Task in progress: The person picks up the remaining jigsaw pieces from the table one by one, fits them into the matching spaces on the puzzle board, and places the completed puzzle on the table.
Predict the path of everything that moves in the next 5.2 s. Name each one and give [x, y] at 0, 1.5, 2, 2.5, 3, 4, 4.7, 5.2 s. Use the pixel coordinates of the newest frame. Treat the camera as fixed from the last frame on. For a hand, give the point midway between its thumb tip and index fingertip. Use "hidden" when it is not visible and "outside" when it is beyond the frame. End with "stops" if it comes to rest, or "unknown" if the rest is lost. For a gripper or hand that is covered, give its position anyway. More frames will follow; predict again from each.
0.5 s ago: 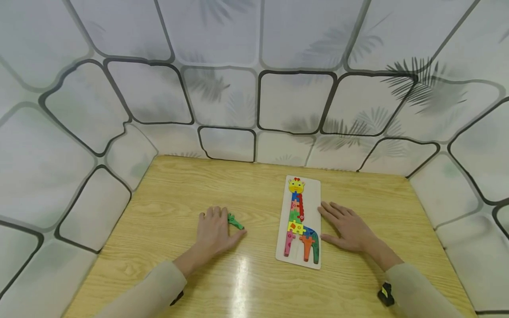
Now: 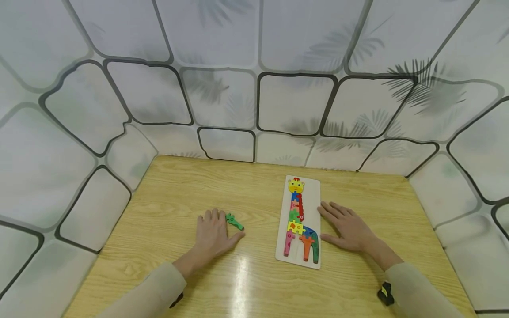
green giraffe leg puzzle piece: [234, 222] [234, 222] [234, 221] [234, 222] [240, 222] [264, 227] [278, 232] [284, 235]
left hand: [232, 227] [235, 228] [234, 228] [234, 224] [241, 225] [265, 227] [279, 231] [286, 236]

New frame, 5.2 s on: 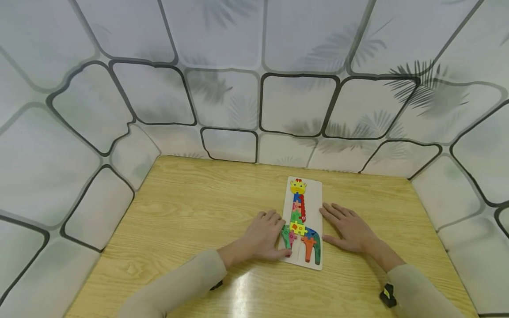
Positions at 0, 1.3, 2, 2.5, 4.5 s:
green giraffe leg puzzle piece: [286, 236] [297, 242] [297, 244] [298, 244] hidden
left hand: [288, 236] [298, 242] stops

